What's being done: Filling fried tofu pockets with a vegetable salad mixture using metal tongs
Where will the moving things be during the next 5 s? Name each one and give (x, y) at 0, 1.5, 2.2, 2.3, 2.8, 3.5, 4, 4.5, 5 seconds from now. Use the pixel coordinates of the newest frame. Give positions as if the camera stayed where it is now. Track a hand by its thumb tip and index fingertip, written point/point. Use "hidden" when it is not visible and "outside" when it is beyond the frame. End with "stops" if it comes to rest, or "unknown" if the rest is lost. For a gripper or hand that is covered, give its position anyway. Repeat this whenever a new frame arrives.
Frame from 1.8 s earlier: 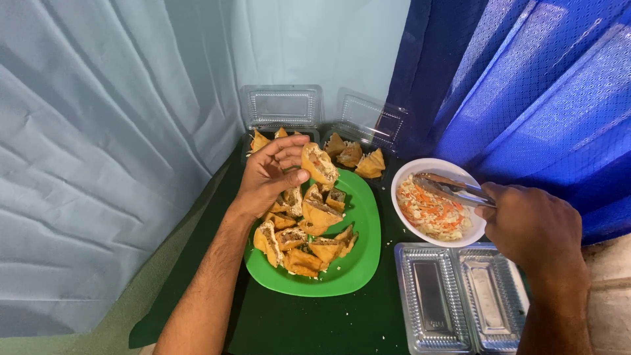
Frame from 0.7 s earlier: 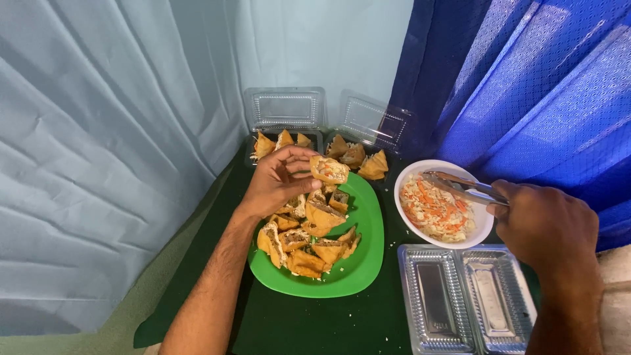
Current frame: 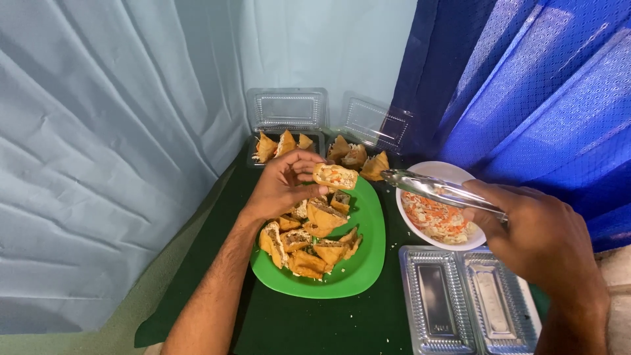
metal tongs: (446, 192) (392, 197) (393, 199) (395, 200) (395, 199) (467, 191) (473, 198) stops
right hand: (469, 210)/(465, 181) (423, 216)/(411, 188) (429, 221)/(411, 190) (432, 223)/(414, 190) (429, 218)/(414, 190) (494, 217)/(494, 182) (498, 220)/(495, 202) (497, 215)/(493, 196) (495, 221)/(492, 196)

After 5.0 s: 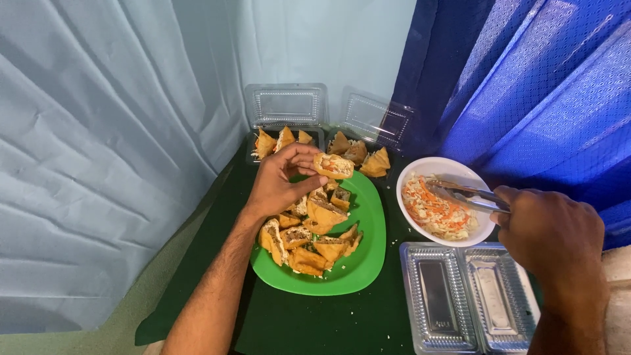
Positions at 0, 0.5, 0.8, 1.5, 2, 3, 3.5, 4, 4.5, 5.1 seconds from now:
fried tofu pocket: (333, 167) (338, 172) (333, 173) (338, 175) stops
metal tongs: (475, 197) (462, 188) (411, 196) (415, 189) (406, 195) stops
left hand: (326, 181)/(320, 155) (331, 186)/(324, 161) (332, 189)/(321, 166) (332, 188)/(323, 165) (333, 188)/(326, 165) stops
right hand: (497, 217)/(495, 192) (491, 206)/(487, 180) (432, 217)/(424, 188) (435, 212)/(433, 179) (443, 218)/(428, 184) (435, 216)/(422, 186) (445, 219)/(430, 185) stops

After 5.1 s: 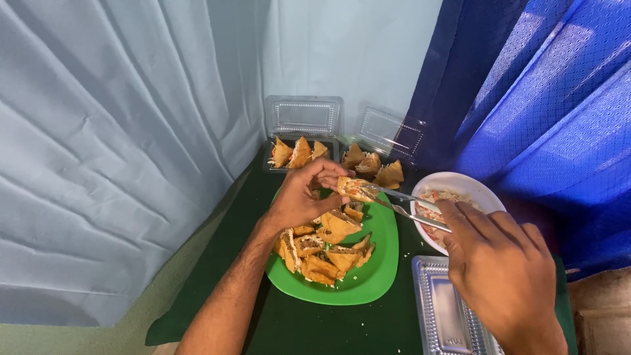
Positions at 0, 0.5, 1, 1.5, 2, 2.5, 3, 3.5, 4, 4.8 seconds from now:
fried tofu pocket: (356, 189) (356, 191) (356, 191) (357, 191) (358, 191) (344, 169) (331, 165) (341, 185) (342, 190) (346, 189)
metal tongs: (416, 208) (408, 209) (410, 213) (412, 214) (414, 210) (430, 197) (413, 206) (405, 203) (398, 202) (396, 203)
left hand: (349, 200)/(346, 176) (349, 203)/(347, 177) (346, 202)/(346, 178) (347, 203)/(347, 177) (348, 202)/(347, 177) (333, 181)/(318, 162) (316, 165)/(315, 156) (330, 173)/(340, 167) (347, 211)/(356, 176) (350, 207)/(358, 172)
right hand: (456, 236)/(442, 202) (444, 233)/(431, 203) (448, 235)/(431, 206) (448, 235)/(433, 204) (451, 237)/(435, 202) (467, 230)/(466, 191) (450, 230)/(443, 200) (448, 223)/(431, 199) (440, 220)/(425, 199) (435, 221)/(423, 199)

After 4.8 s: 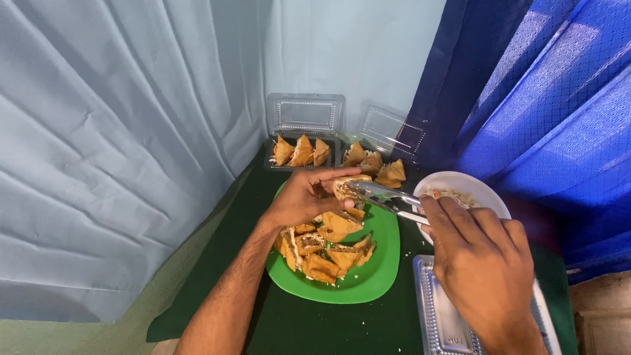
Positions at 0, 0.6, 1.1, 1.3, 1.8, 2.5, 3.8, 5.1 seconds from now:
fried tofu pocket: (348, 187) (351, 186) (352, 189) (351, 186) (348, 183) (350, 183) (350, 182) (335, 167)
metal tongs: (398, 202) (409, 201) (407, 204) (410, 201) (407, 200) (404, 201) (409, 201) (472, 213)
left hand: (352, 206)/(360, 171) (351, 203)/(359, 170) (352, 206)/(345, 181) (352, 202)/(346, 178) (349, 198)/(343, 170) (349, 199)/(344, 172) (349, 200)/(345, 171) (328, 173)/(324, 160)
right hand: (437, 220)/(426, 198) (448, 228)/(439, 193) (443, 228)/(432, 196) (444, 231)/(443, 193) (454, 231)/(435, 195) (454, 229)/(433, 196) (455, 230)/(436, 197) (502, 236)/(497, 216)

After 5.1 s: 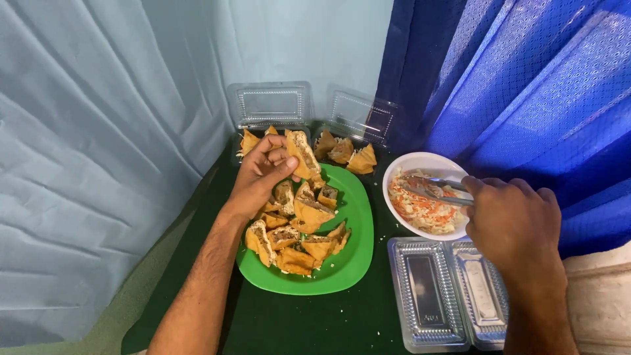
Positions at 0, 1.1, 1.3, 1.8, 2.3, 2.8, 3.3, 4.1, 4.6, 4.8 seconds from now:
fried tofu pocket: (303, 156) (320, 179) (322, 183) (323, 183) (321, 184) (326, 184) stops
metal tongs: (444, 190) (445, 185) (434, 185) (395, 191) (384, 192) (386, 190) (381, 193) (379, 198) (384, 190) (385, 191)
left hand: (295, 162)/(291, 150) (316, 196)/(313, 170) (321, 201)/(312, 173) (324, 201)/(313, 174) (325, 202)/(315, 176) (326, 202)/(316, 175) (324, 200)/(316, 173) stops
right hand: (473, 211)/(467, 191) (474, 205)/(471, 179) (465, 203)/(462, 171) (429, 214)/(422, 180) (416, 216)/(407, 181) (416, 217)/(409, 176) (421, 212)/(409, 184) (420, 217)/(406, 191) (431, 219)/(405, 178) (429, 218)/(409, 179)

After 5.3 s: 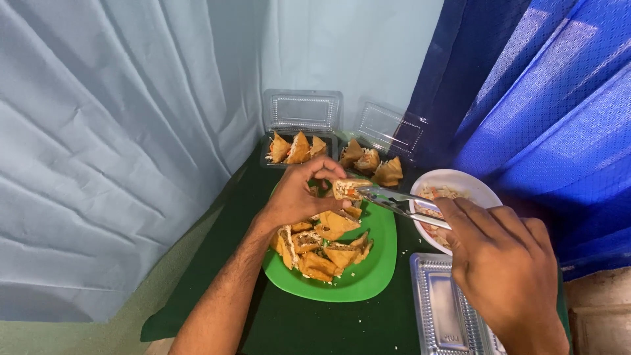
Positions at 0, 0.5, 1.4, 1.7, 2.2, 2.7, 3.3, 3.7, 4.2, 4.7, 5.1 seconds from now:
right hand: (458, 236)/(440, 200) (457, 235)/(438, 204) (452, 236)/(435, 201) (452, 235)/(437, 201) (456, 240)/(439, 202) (450, 233)/(434, 202) (450, 231)/(433, 200) (468, 240)/(453, 201) (449, 235)/(433, 202) stops

